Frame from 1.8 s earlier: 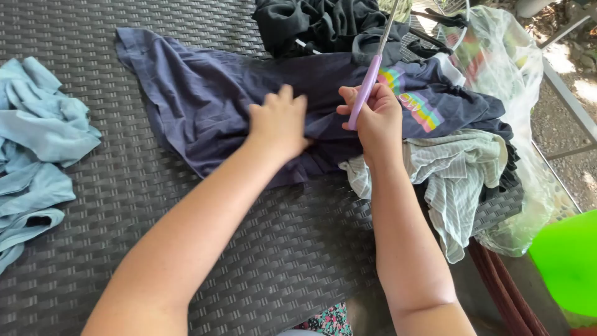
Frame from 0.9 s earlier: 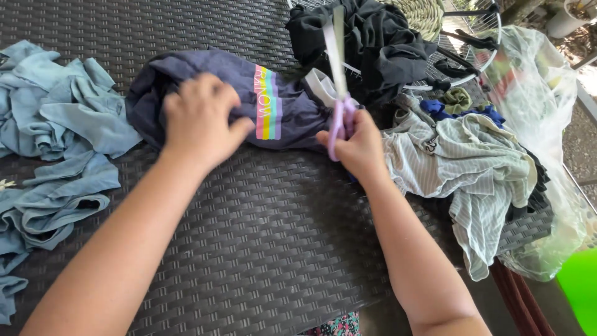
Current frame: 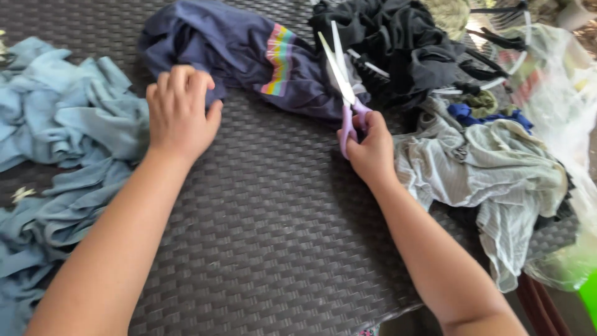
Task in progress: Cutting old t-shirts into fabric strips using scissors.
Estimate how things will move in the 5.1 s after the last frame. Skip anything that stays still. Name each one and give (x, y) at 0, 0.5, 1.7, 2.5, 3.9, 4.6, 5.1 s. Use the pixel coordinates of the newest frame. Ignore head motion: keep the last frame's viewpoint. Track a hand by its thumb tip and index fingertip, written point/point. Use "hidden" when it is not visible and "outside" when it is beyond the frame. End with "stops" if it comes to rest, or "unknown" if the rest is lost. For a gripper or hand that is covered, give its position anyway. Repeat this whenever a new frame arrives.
navy t-shirt with rainbow print: (244, 58) (259, 64) (258, 71) (268, 97) (244, 125) (296, 92) (274, 107)
scissors with lilac handles: (349, 97) (288, 79) (319, 69) (410, 30) (352, 56) (453, 29) (317, 80)
left hand: (212, 102)/(207, 87) (138, 92)/(124, 96) (232, 131)/(229, 109) (243, 182)/(245, 169) (190, 112)/(126, 67) (143, 88)/(96, 49) (221, 131)/(197, 88)
right hand: (343, 132)/(359, 126) (300, 110)/(309, 105) (310, 103)/(325, 97) (374, 76)/(387, 66) (336, 92)/(358, 84) (407, 53)/(441, 48) (324, 124)/(343, 106)

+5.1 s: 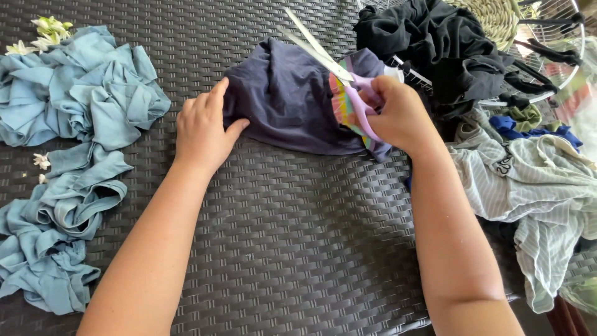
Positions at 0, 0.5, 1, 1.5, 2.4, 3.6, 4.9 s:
navy t-shirt with rainbow print: (298, 103) (295, 100) (256, 91) (257, 84) (274, 103) (306, 96) (309, 101)
scissors with lilac handles: (345, 77) (347, 73) (482, 66) (314, 85) (339, 75) (294, 115) (382, 96)
left hand: (244, 125)/(224, 82) (220, 92)/(224, 57) (193, 87)/(174, 43) (283, 145)/(280, 137) (208, 96)/(201, 107) (264, 125)/(250, 120) (322, 157)/(321, 140)
right hand: (349, 122)/(370, 105) (350, 120)/(351, 107) (431, 65)/(422, 65) (317, 134)/(324, 123) (348, 102)/(362, 88) (292, 168)/(304, 135) (353, 147)/(357, 141)

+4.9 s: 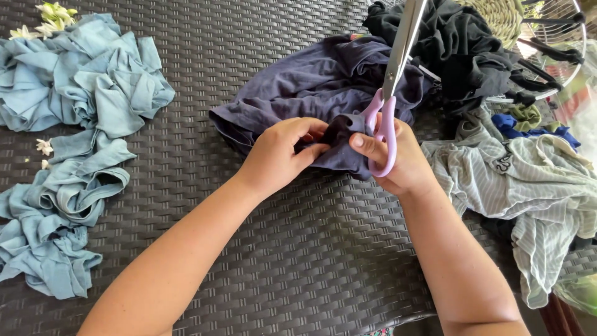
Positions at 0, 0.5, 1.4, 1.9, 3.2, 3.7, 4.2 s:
navy t-shirt with rainbow print: (317, 93) (300, 95) (309, 146) (313, 146) (312, 98) (298, 87) (301, 96)
scissors with lilac handles: (389, 91) (360, 94) (415, 21) (353, 1) (371, 128) (358, 17) (359, 68)
left hand: (328, 149)/(327, 132) (193, 62)/(205, 66) (241, 60)/(240, 53) (293, 94)/(280, 62) (193, 58)/(193, 58) (198, 91)/(206, 82) (200, 91)/(199, 86)
right hand: (358, 142)/(362, 136) (342, 152)/(348, 121) (376, 85)/(385, 72) (312, 29)/(331, 24) (378, 143)/(385, 131) (364, 31)/(380, 36) (361, 108)/(375, 102)

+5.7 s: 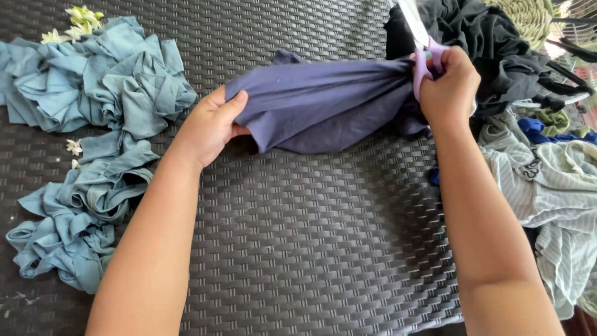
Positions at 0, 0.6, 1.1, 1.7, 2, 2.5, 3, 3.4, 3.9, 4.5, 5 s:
navy t-shirt with rainbow print: (326, 98) (368, 94) (360, 96) (348, 105) (336, 75) (356, 98) (348, 97) (352, 97) (351, 109) (357, 133) (357, 116)
scissors with lilac handles: (424, 43) (330, 87) (356, 92) (424, 68) (405, 84) (318, 121) (331, 100) (336, 102) (331, 114) (350, 135) (344, 109)
left hand: (244, 96)/(259, 87) (298, 127)/(290, 91) (319, 143)/(303, 135) (283, 137)/(279, 134) (250, 14)/(250, 22) (267, 108)/(275, 156) (276, 118)/(273, 124) (281, 127)/(273, 130) (280, 140)/(268, 145) (290, 169)/(279, 166) (289, 138)/(283, 117)
right hand: (422, 53)/(434, 67) (305, 125)/(320, 115) (315, 127)/(330, 120) (361, 96)/(375, 93) (348, 114)/(363, 100) (304, 142)/(320, 129) (321, 135)/(338, 121) (331, 134)/(345, 120) (331, 143)/(349, 130) (345, 164)/(363, 152) (339, 140)/(356, 129)

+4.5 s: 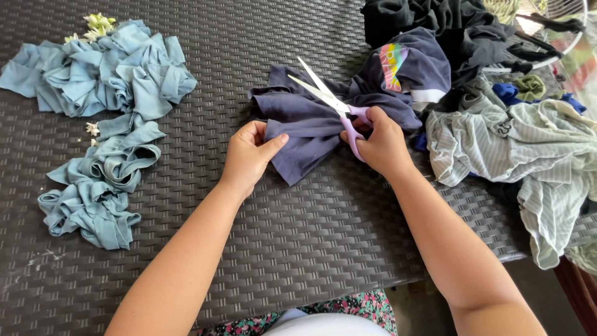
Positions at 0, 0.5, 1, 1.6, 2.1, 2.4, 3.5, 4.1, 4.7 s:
navy t-shirt with rainbow print: (345, 103) (346, 91) (336, 71) (339, 90) (337, 98) (335, 99) (335, 104) (334, 103) (342, 94)
scissors with lilac handles: (340, 107) (335, 88) (320, 82) (325, 109) (323, 120) (323, 119) (360, 86) (339, 103) (263, 79)
left hand: (288, 138)/(277, 137) (285, 112)/(279, 95) (285, 102)/(275, 78) (278, 123)/(272, 122) (278, 123)/(281, 112) (277, 121)/(279, 116) (252, 106)/(260, 102) (265, 116)/(271, 122) (293, 142)/(295, 145)
right hand: (337, 134)/(354, 123) (332, 116)/(348, 106) (323, 107)/(339, 91) (342, 135)/(342, 126) (343, 145)/(340, 134) (343, 145)/(340, 133) (346, 116)/(358, 107) (339, 122)/(353, 112) (269, 114)/(284, 108)

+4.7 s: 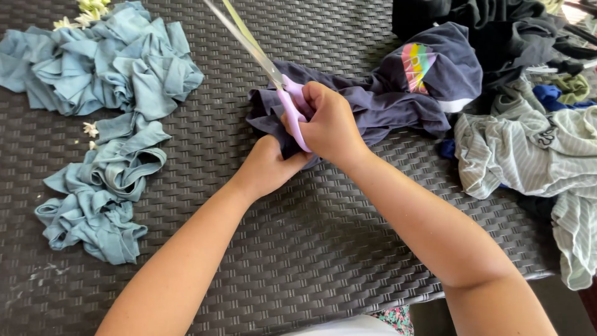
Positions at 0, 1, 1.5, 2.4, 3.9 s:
navy t-shirt with rainbow print: (368, 101) (365, 93) (366, 93) (361, 86) (354, 83)
scissors with lilac handles: (278, 80) (387, 67) (288, 145) (347, 98) (367, 82)
left hand: (309, 153)/(311, 154) (255, 86)/(297, 90) (268, 106)/(307, 119) (241, 86)/(285, 87) (249, 86)/(256, 84)
right hand: (283, 120)/(300, 113) (369, 101)/(382, 85) (290, 163)/(300, 154) (324, 133)/(332, 137) (340, 124)/(352, 113)

